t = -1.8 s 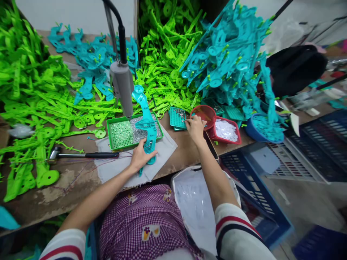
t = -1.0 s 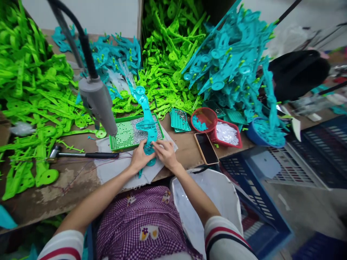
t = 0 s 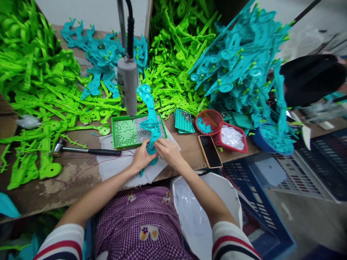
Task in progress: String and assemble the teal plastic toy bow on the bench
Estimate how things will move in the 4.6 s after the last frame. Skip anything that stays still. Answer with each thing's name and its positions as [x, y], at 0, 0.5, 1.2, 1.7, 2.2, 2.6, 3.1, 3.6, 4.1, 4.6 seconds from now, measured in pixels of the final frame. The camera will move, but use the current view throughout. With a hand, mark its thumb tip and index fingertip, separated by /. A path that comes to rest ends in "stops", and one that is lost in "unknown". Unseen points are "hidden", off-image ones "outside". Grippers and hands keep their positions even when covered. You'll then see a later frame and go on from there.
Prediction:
teal plastic toy bow half: [152, 124] [167, 126] [202, 156] [137, 164] stops
thin red and blue LED wire: [80, 170] [80, 170] [104, 181] [81, 214] [120, 193] [137, 189] [143, 187] [145, 185] [144, 187] [133, 193]
left hand: [158, 152]/[154, 140] [162, 163]/[162, 145] [84, 180]/[92, 178] [71, 198]/[74, 189] [107, 177]/[105, 172] [123, 157]/[124, 152] [146, 184]/[147, 178] [147, 182]/[151, 180] [145, 182]/[149, 181] [138, 185]/[136, 172]
right hand: [155, 147]/[151, 145] [166, 134]/[165, 130] [193, 170]/[195, 160] [140, 163]/[140, 164] [142, 177]/[138, 176] [156, 183]/[152, 178] [152, 180]/[148, 180] [149, 180]/[147, 178] [150, 181]/[146, 179] [158, 168]/[157, 169]

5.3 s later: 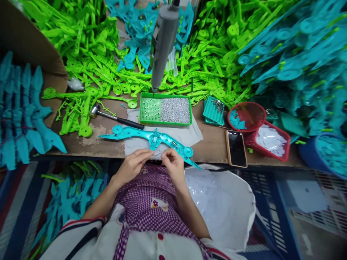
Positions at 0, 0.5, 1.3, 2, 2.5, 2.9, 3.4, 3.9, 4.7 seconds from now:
thin red and blue LED wire: [157, 157] [170, 162] hidden hidden hidden hidden hidden hidden hidden
left hand: [143, 157]/[156, 152] [115, 159]/[117, 156] [121, 203]/[115, 206] [158, 193]/[148, 192] [177, 207]/[171, 201] [163, 168]/[167, 167] [148, 148]/[154, 133] [147, 154]/[146, 146] [155, 139]/[156, 138]
right hand: [163, 152]/[164, 156] [242, 170]/[240, 170] [170, 207]/[173, 213] [186, 199]/[183, 203] [187, 194]/[184, 198] [160, 180]/[158, 162] [146, 150]/[137, 144] [169, 140]/[166, 141] [173, 147]/[171, 148]

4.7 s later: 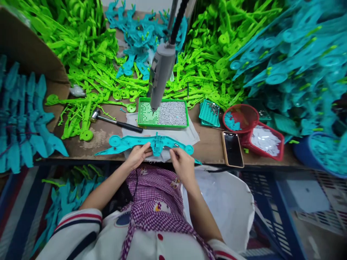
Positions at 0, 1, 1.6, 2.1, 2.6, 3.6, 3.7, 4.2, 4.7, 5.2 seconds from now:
left hand: [153, 143]/[154, 142] [154, 142]/[154, 135] [153, 142]/[151, 133] [154, 145]/[152, 135] [156, 148]/[152, 134] [153, 148]/[156, 145] [153, 147]/[155, 148] [145, 139]/[144, 140] [148, 142]/[148, 143] [147, 139]/[146, 139]
right hand: [171, 150]/[169, 151] [162, 145]/[162, 147] [163, 145]/[163, 146] [164, 150]/[161, 145] [162, 147]/[158, 147] [162, 144]/[161, 147] [161, 146]/[159, 144] [164, 149]/[160, 148] stops

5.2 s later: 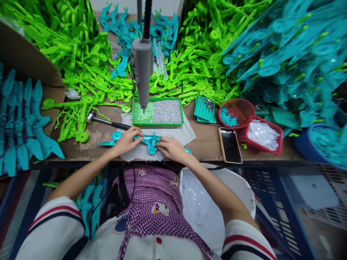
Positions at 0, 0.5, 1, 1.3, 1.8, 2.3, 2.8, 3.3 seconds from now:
teal plastic toy bow half: [152, 142] [151, 140] [149, 141] [163, 146] [163, 146] [160, 145] stops
left hand: [142, 137]/[142, 138] [126, 122]/[121, 124] [102, 121]/[100, 124] [111, 131]/[108, 133] [114, 120]/[109, 130] [130, 135]/[126, 129] [117, 135]/[112, 126] [95, 137]/[101, 137]
right hand: [158, 147]/[155, 147] [167, 164]/[164, 162] [155, 136]/[155, 135] [172, 140]/[172, 138] [173, 141]/[171, 141] [165, 144]/[163, 139] [149, 124]/[149, 127] [165, 140]/[166, 135]

